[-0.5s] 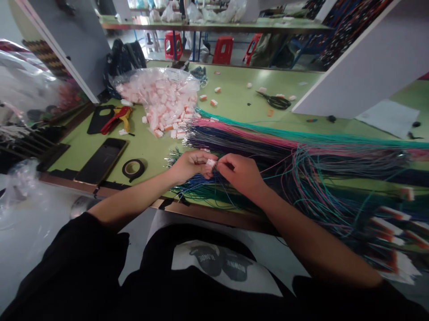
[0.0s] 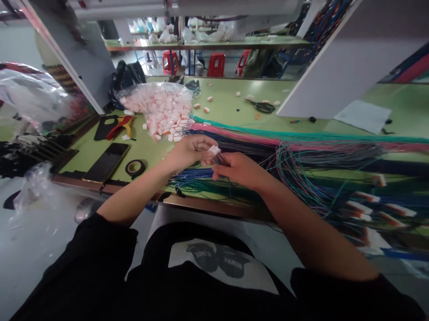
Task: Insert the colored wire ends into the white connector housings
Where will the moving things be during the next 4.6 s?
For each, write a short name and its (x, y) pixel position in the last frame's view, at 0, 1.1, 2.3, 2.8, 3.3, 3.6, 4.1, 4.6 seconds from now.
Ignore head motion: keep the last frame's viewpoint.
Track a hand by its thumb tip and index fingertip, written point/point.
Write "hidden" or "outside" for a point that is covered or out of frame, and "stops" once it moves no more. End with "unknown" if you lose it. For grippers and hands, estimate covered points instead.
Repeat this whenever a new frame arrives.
white connector with wire bundle: (214, 151) (271, 145) (232, 134) (253, 135) (260, 140) (260, 141) (266, 145) (271, 146)
black tape roll: (135, 168) (135, 168) hidden (266, 158) (249, 162) (251, 164) (254, 160) (245, 148)
left hand: (214, 155)/(216, 148) (253, 164)/(255, 171) (229, 149)/(233, 148) (237, 155)/(241, 158) (236, 164)/(245, 163) (242, 162)/(245, 165) (247, 162)/(247, 166) (257, 163)/(245, 164)
right hand: (211, 168)/(212, 176) (269, 144)/(262, 144) unknown

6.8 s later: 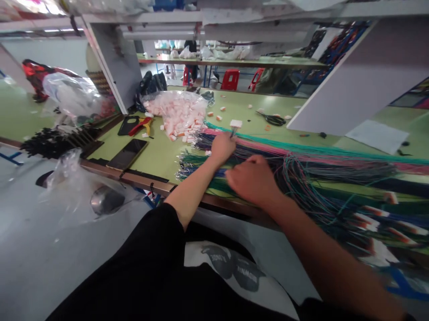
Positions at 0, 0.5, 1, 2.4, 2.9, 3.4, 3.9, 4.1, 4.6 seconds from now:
white connector with wire bundle: (236, 124) (233, 135) (235, 125) hidden hidden hidden hidden hidden hidden
white connector housing: (210, 154) (210, 154) (210, 154) (210, 154) (210, 154) (216, 152) (200, 156) (192, 158) (167, 165)
left hand: (237, 141)/(238, 146) (232, 151)/(232, 156) (240, 141)/(236, 150) (183, 158)/(182, 158) (155, 152)/(159, 153) (216, 152)/(211, 149) (203, 140)/(201, 137) (185, 139)/(181, 133) (172, 169)/(169, 158)

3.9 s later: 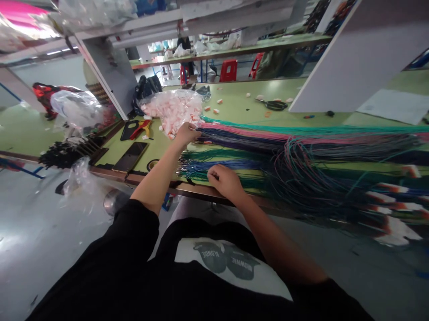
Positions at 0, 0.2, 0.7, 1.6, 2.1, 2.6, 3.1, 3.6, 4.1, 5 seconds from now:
white connector housing: (198, 151) (190, 153) (166, 161) (182, 170) (186, 173) (189, 178) (188, 192) (188, 178) (193, 174) (197, 179)
blue wire: hidden hidden hidden hidden hidden hidden (224, 164) (210, 165) (203, 177) (203, 180)
left hand: (200, 135)/(199, 132) (182, 136)/(178, 130) (172, 165)/(168, 155) (189, 177)/(188, 163) (193, 179)/(192, 166) (196, 185)/(195, 174) (193, 200)/(195, 194) (193, 185)/(194, 174) (199, 181)/(199, 169) (198, 182)/(202, 172)
right hand: (210, 175)/(208, 178) (211, 175)/(209, 177) (233, 172)/(233, 173) (198, 173)/(197, 180) (199, 175)/(200, 186) (200, 180)/(200, 188) (222, 165)/(221, 167) (214, 165)/(213, 166) (205, 175)/(204, 182) (204, 179)/(206, 185)

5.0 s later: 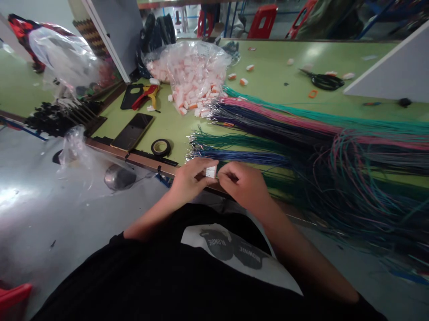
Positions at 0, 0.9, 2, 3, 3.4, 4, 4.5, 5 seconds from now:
black wire: hidden (252, 126) (225, 170) (228, 171) (224, 170) (220, 173) (219, 175) hidden
left hand: (213, 175)/(219, 164) (211, 180)/(216, 166) (218, 176)/(216, 162) (217, 176)/(215, 161) (218, 176)/(216, 161) (218, 180)/(217, 164) (219, 181)/(218, 168) (218, 185)/(218, 174)
right hand: (222, 174)/(222, 182) (253, 130)/(250, 123) (229, 169)/(222, 169) (233, 169)/(234, 176) (232, 171)/(233, 179) (225, 173)/(226, 183) (223, 173)/(222, 180) (248, 131)/(241, 132)

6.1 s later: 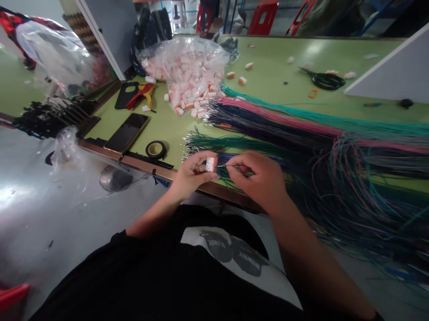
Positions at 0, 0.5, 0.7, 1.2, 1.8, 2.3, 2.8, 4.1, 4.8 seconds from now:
black wire: hidden hidden hidden hidden (250, 122) (267, 108) (222, 160) (220, 165) hidden
left hand: (220, 175)/(215, 158) (221, 176)/(216, 158) (220, 177)/(215, 160) (223, 180)/(218, 165) (220, 182)/(217, 162) (214, 169)/(214, 159) (213, 168)/(212, 156) (223, 172)/(218, 162) (223, 176)/(220, 166)
right hand: (231, 164)/(227, 171) (227, 166)/(225, 173) (222, 167)/(220, 175) (224, 171)/(223, 177) (256, 122)/(250, 126) (269, 109)/(264, 108) (225, 160)/(221, 163) (223, 166)/(221, 172) (264, 116)/(258, 119)

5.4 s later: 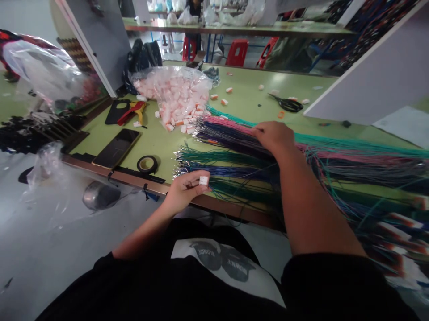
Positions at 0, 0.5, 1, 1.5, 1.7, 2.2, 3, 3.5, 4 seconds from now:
gray wire: (253, 129) (260, 122) (215, 159) (213, 172) (212, 173) (209, 176) hidden hidden hidden
pink wire: hidden hidden hidden hidden hidden hidden hidden (245, 125) (261, 123)
left hand: (213, 187)/(209, 178) (212, 187)/(210, 176) (210, 183)/(205, 171) (207, 180)/(202, 169) (208, 180)/(202, 169) (211, 181)/(205, 171) stops
right hand: (255, 131)/(254, 134) (264, 112)/(257, 119) (216, 160)/(212, 161) (218, 173)/(216, 178) (219, 172)/(217, 178) (214, 174)/(213, 182) (244, 140)/(242, 144) (248, 128)/(248, 129) (263, 122)/(265, 129)

